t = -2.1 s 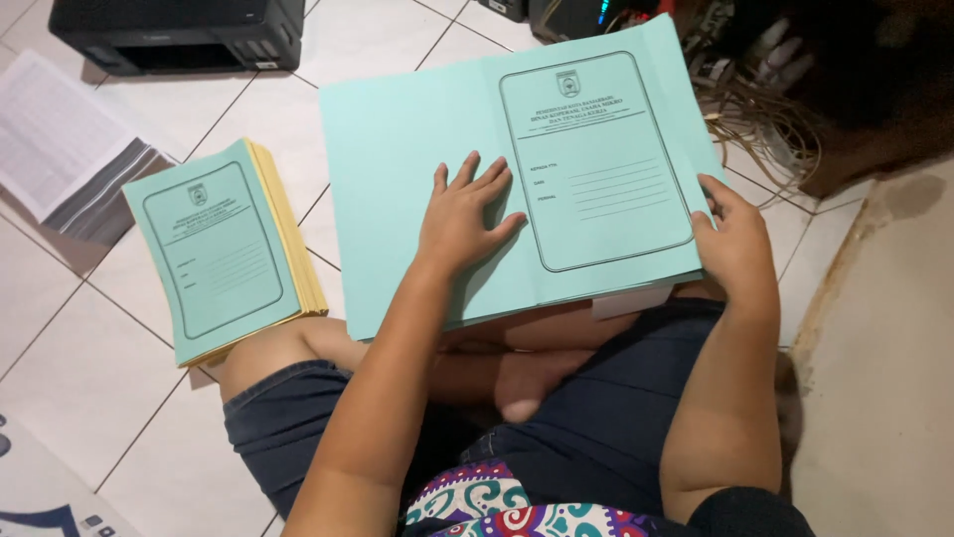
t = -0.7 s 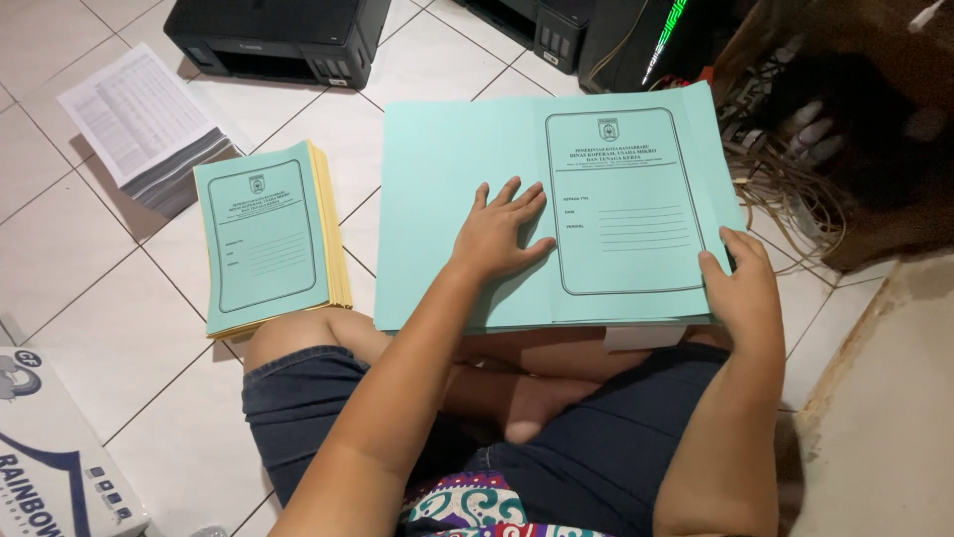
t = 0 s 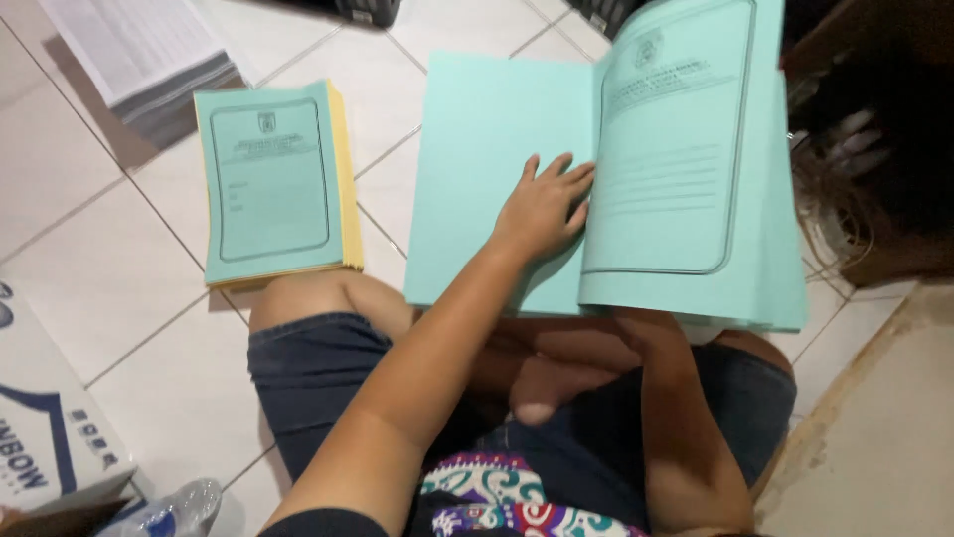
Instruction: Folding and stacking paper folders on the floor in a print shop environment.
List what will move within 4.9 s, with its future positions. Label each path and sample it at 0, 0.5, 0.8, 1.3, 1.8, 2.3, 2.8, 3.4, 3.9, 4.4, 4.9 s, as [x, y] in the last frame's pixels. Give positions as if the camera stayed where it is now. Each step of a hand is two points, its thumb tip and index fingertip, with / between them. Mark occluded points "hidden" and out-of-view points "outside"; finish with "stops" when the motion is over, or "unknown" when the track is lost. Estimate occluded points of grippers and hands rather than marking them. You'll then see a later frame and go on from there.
green printed paper folder: [674, 161] [591, 195] [589, 190] [597, 177] [609, 186] [605, 182] [586, 185] [593, 189] [604, 180] [598, 189] [593, 191]
left hand: [585, 204]/[595, 175] [457, 129]/[457, 90] [577, 197]/[573, 153] [577, 180]/[572, 127] [587, 168]/[579, 123] [610, 171]/[586, 124] [597, 180]/[587, 129] [591, 175]/[580, 123] [605, 236]/[604, 192] [602, 66]/[585, 34] [594, 95]/[578, 54]
right hand: [636, 258]/[636, 218] [568, 268]/[575, 217] [571, 263]/[582, 210] [586, 183]/[593, 132] [594, 118]/[615, 76] [723, 215]/[766, 190] [732, 103]/[758, 69] [725, 147]/[755, 111] [720, 178]/[755, 151] stops

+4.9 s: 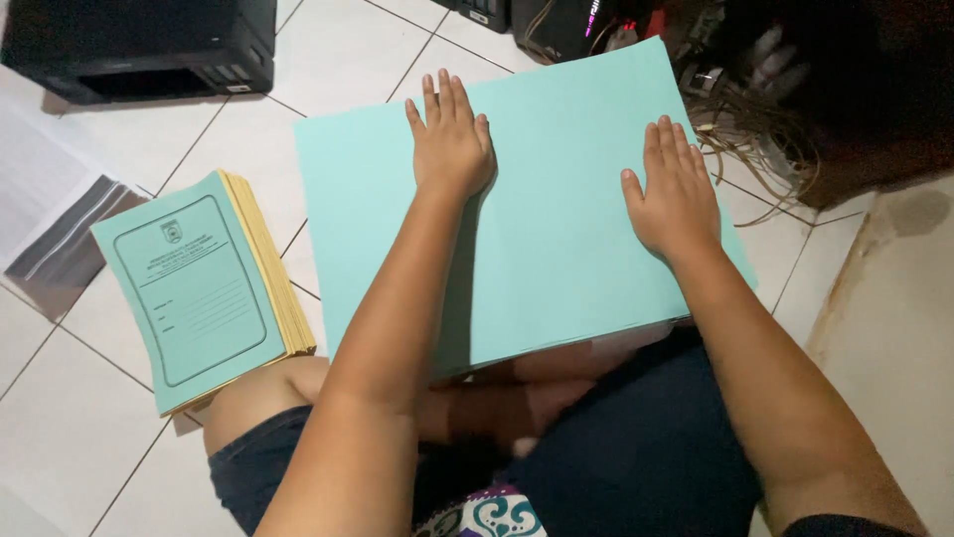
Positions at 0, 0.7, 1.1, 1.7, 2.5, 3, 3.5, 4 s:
green printed paper folder: [510, 216] [524, 193] [528, 208] [503, 209] [498, 207] [492, 205] [508, 197] [517, 198]
left hand: [480, 119]/[451, 81] [451, 197]/[434, 157] [447, 198]/[428, 156] [446, 202]/[427, 165] [481, 111]/[461, 73] [488, 157]/[465, 118] [474, 265]/[467, 223] [476, 275]/[456, 227]
right hand: [631, 173]/[657, 127] [522, 247]/[523, 192] [456, 123]/[451, 75] [629, 143]/[654, 103] [643, 170]/[667, 121] [634, 171]/[662, 127] [572, 208]/[591, 159] [494, 185]/[498, 131]

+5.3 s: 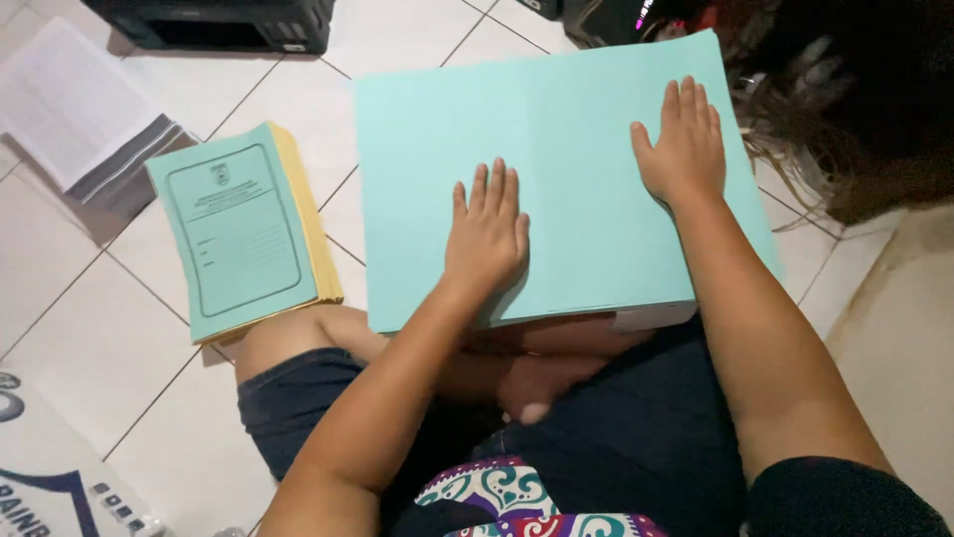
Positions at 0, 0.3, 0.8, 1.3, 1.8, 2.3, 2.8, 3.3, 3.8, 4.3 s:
green printed paper folder: [544, 186] [539, 190] [493, 192] [493, 192] [493, 192] [493, 192] [493, 192] [493, 192] [493, 192] hidden
green printed paper folder: [234, 231] [234, 231] [228, 236] [236, 227] [242, 228] [236, 225] [234, 230] [152, 188] [649, 107] [637, 177]
left hand: [522, 217]/[507, 172] [489, 295]/[490, 254] [220, 285]/[204, 275] [201, 307]/[185, 315] [197, 309]/[180, 319] [195, 309]/[177, 321] [193, 313]/[192, 312] [70, 314]/[86, 297] [495, 219]/[498, 209] [556, 245]/[549, 193]
right hand: [641, 127]/[677, 87] [527, 230]/[550, 181] [293, 293]/[295, 249] [293, 293]/[298, 271] [301, 281]/[311, 252] [283, 276]/[301, 246] [286, 276]/[303, 247] [234, 244]/[269, 185] [713, 206]/[727, 160] [733, 247]/[740, 191]

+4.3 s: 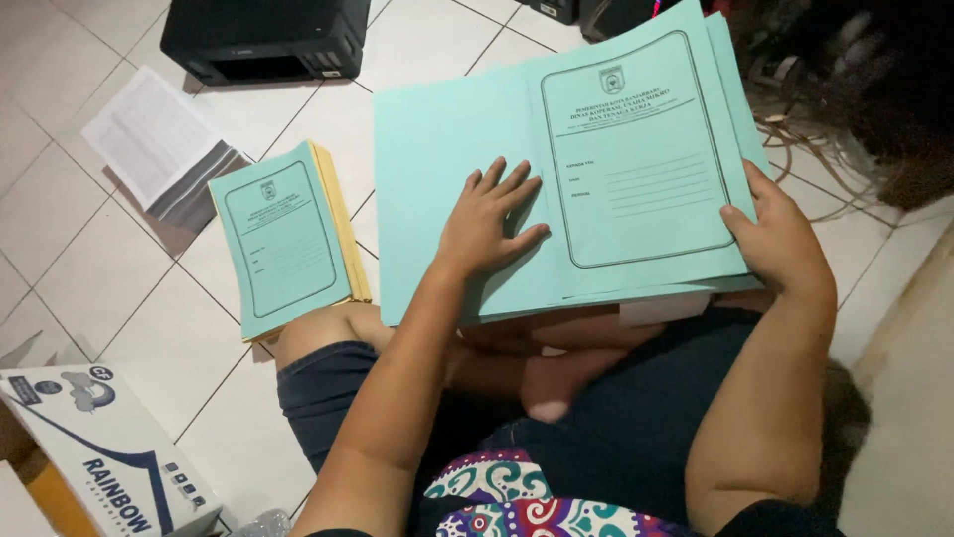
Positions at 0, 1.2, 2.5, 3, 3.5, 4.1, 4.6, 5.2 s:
green printed paper folder: [634, 157] [624, 160] [616, 151] [516, 185] [545, 174] [538, 181] [524, 197] [525, 186]
left hand: [545, 230]/[537, 179] [551, 246]/[534, 175] [545, 232]/[536, 179] [416, 187]/[433, 145] [533, 161]/[534, 127] [501, 156]/[493, 112] [492, 140]/[472, 116] [535, 172]/[531, 139]
right hand: [731, 218]/[736, 159] [731, 208]/[734, 170] [680, 179]/[664, 161] [518, 255]/[526, 208] [517, 256]/[526, 228] [519, 161]/[513, 118] [503, 126]/[510, 85] [627, 181]/[661, 144]

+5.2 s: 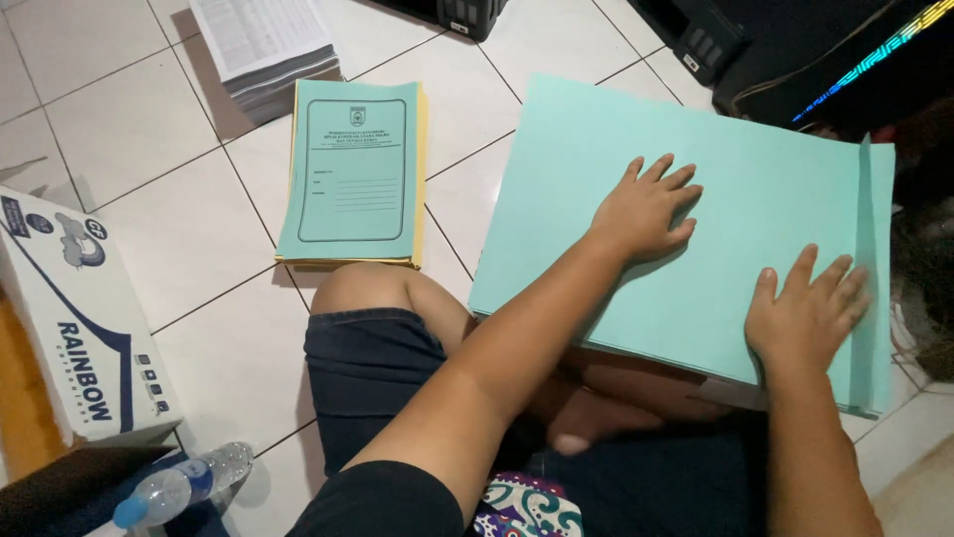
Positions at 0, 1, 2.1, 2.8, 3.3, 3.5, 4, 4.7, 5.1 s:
green printed paper folder: [689, 239] [652, 229] [675, 239] [692, 251] [675, 250] [685, 245] [677, 228] [656, 229] [656, 229]
left hand: [687, 225]/[694, 191] [684, 198]/[681, 155] [688, 238]/[687, 189] [707, 222]/[703, 177] [707, 147]/[696, 106] [694, 176]/[686, 136] [545, 241]/[552, 205] [309, 224]/[281, 225] [314, 216]/[291, 223]
right hand: [772, 273]/[817, 252] [821, 257]/[862, 224] [802, 226]/[849, 201] [821, 246]/[876, 222] [814, 238]/[870, 217] [813, 239]/[867, 216] [613, 276]/[650, 236] [380, 246]/[412, 218] [374, 247]/[409, 224]

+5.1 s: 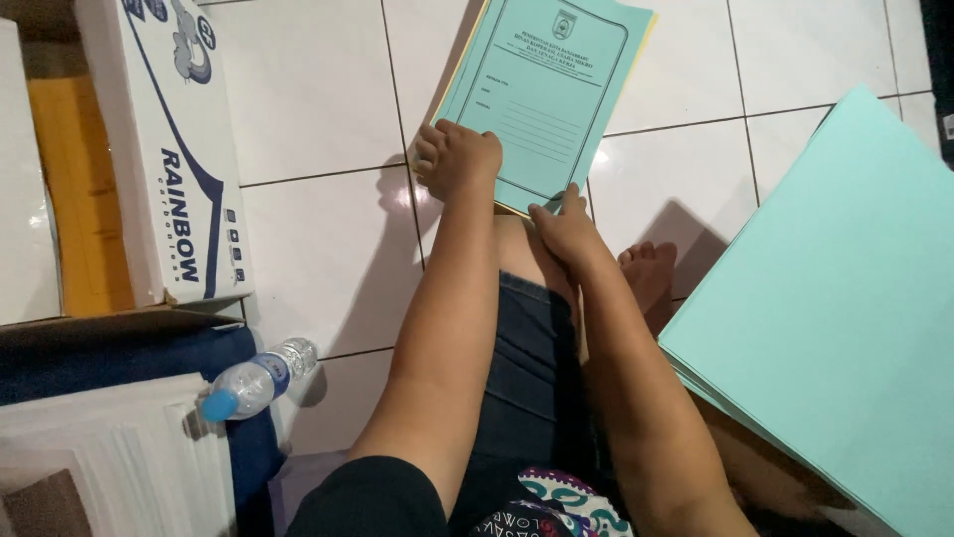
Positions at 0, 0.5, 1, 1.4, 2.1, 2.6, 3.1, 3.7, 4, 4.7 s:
green printed paper folder: [543, 92] [542, 89] [538, 94] [535, 99] [558, 93] [557, 89] [603, 27] outside [932, 353] [906, 355]
left hand: [477, 137]/[442, 133] [472, 135]/[450, 138] [472, 140]/[445, 133] [472, 135]/[444, 128] [475, 123]/[450, 125] [483, 125]/[460, 115] [594, 124]/[606, 43] [892, 352]/[917, 317] [886, 381]/[906, 336] [877, 385]/[904, 326]
right hand: [534, 204]/[571, 190] [554, 193]/[602, 180] [556, 196]/[598, 180] [561, 189]/[597, 166] [603, 161]/[606, 152] [608, 196]/[619, 189] [785, 227]/[793, 206] outside outside outside

